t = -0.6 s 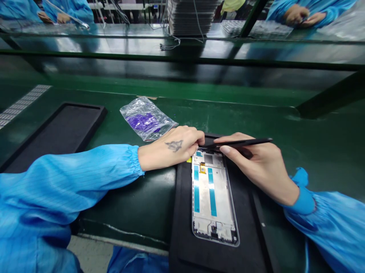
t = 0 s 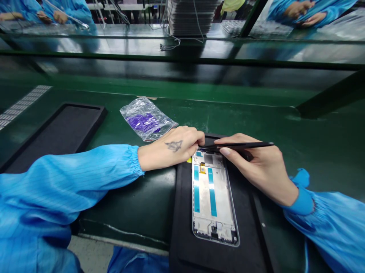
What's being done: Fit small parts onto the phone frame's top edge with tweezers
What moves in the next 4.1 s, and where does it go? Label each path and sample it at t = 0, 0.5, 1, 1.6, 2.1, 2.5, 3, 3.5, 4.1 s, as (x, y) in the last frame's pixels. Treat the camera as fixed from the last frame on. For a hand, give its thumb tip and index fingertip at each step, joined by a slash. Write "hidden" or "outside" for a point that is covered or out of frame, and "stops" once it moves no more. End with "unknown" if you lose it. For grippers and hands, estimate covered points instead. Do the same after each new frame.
black tweezers: (237, 145) (235, 150) (238, 146) (237, 147) (235, 146) (238, 145) (245, 136) (236, 138) (235, 135)
silver phone frame with blue strips: (213, 195) (213, 195) (213, 195) (213, 195) (213, 195) (213, 195) (213, 195) (212, 189) (231, 197)
left hand: (195, 143)/(202, 148) (195, 143)/(202, 148) (195, 144)/(202, 149) (197, 144)/(202, 146) (197, 145)/(203, 144) (197, 145)/(204, 144) (198, 145)/(204, 143) (216, 245)/(209, 242) (229, 256)/(238, 238)
right hand: (221, 147)/(215, 144) (219, 150)/(212, 145) (221, 147)/(215, 144) (221, 147)/(215, 144) (220, 147)/(213, 143) (221, 147)/(215, 143) (227, 137)/(222, 135) (224, 141)/(216, 137) (226, 139)/(216, 142)

